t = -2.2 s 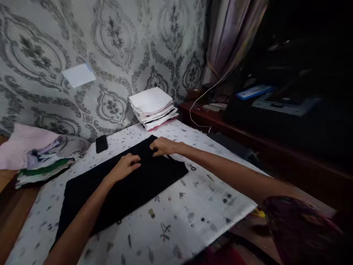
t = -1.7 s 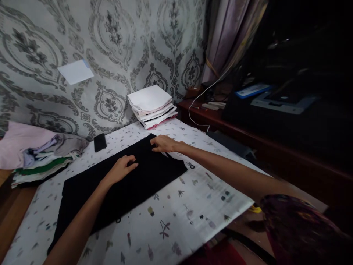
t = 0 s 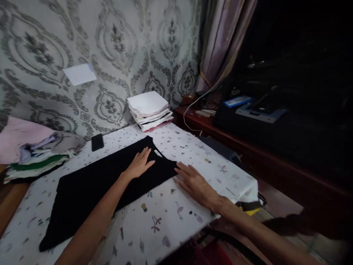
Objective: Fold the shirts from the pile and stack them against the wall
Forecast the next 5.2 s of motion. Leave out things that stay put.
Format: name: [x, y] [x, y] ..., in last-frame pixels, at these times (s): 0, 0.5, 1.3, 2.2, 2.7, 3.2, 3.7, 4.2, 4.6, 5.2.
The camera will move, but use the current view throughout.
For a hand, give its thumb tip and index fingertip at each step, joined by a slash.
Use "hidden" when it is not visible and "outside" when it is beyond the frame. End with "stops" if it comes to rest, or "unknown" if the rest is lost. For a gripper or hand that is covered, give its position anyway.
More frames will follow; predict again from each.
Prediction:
black T-shirt: [109, 184] [109, 184] [107, 187] [112, 183] [116, 181] [122, 178] [123, 180] [123, 180] [123, 180] [127, 175]
left hand: [153, 161]/[151, 150] [123, 194]/[121, 178] [63, 213]/[58, 212] [56, 222]/[55, 220] [56, 220]/[51, 223] [49, 228]/[44, 220] [95, 203]/[95, 188] [86, 189]/[86, 181] [77, 183]/[70, 180] [58, 180]/[60, 176]
right hand: [177, 180]/[173, 170] [139, 172]/[138, 161] [137, 170]/[136, 161] [137, 168]/[134, 162] [137, 173]/[134, 167] [137, 172]/[134, 165] [128, 171]/[125, 164] [122, 161]/[121, 154] unknown

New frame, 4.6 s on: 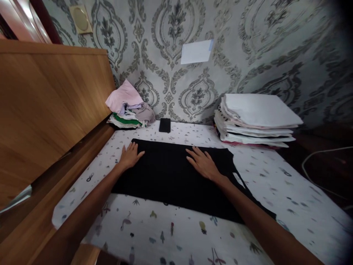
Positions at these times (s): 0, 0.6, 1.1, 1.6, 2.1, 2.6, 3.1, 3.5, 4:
black T-shirt: [178, 175] [184, 173] [175, 173] [192, 175] [199, 176] [200, 176] [195, 181] [194, 179] [193, 178]
left hand: [144, 150]/[139, 144] [132, 139]/[133, 136] [136, 141]/[134, 140] unknown

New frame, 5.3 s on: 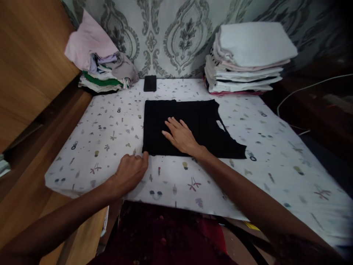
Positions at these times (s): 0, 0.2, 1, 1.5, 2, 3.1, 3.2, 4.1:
black T-shirt: [188, 129] [189, 130] [188, 131] [179, 132] [181, 132] [192, 128] [192, 128] [181, 131]
left hand: [139, 161]/[144, 158] [134, 165]/[142, 159] [167, 112]/[169, 110] [174, 99]/[173, 101] [178, 97]/[176, 101] [191, 140]/[191, 121] [192, 150]/[193, 129] [154, 109]/[154, 101]
right hand: [162, 131]/[164, 122] [162, 132]/[163, 123] [196, 113]/[188, 112] [191, 119]/[185, 116] [190, 120]/[185, 117] [193, 121]/[184, 117] [193, 120]/[184, 117] [175, 99]/[174, 98]

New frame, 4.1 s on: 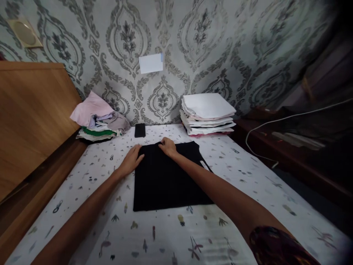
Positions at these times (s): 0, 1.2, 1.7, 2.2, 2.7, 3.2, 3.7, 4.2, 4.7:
black T-shirt: [170, 175] [198, 176] [207, 173] [207, 172] [207, 172] [207, 172] [207, 172] [209, 176] [182, 181]
left hand: [143, 156]/[143, 148] [189, 145]/[184, 137] [211, 162]/[199, 152] [212, 164]/[198, 154] [189, 156]/[188, 148] [182, 141]/[178, 136] [206, 202]/[197, 179] [203, 192]/[193, 186] [154, 180]/[151, 177]

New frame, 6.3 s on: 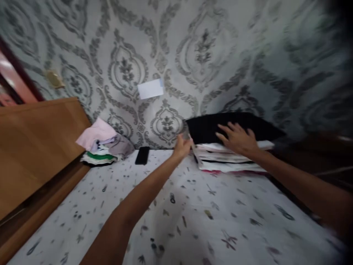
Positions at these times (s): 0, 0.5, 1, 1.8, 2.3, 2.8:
black T-shirt: [229, 127] [215, 132] stops
pink printed T-shirt: [96, 134] [94, 131] [92, 133] outside outside [123, 243]
left hand: [190, 140]/[183, 135] [93, 143]/[92, 140] [85, 147]/[82, 148] outside [96, 246]/[105, 234] unknown
right hand: [217, 132]/[219, 123] [225, 153]/[221, 149] [194, 193]/[191, 187] outside outside [230, 199]/[216, 192]

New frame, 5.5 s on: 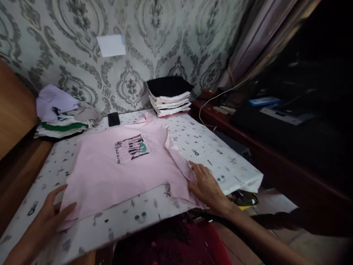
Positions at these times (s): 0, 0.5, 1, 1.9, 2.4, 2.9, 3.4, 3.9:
pink printed T-shirt: [127, 162] [130, 169] [133, 177] [148, 164] [140, 168] [147, 164] [144, 164] [141, 167]

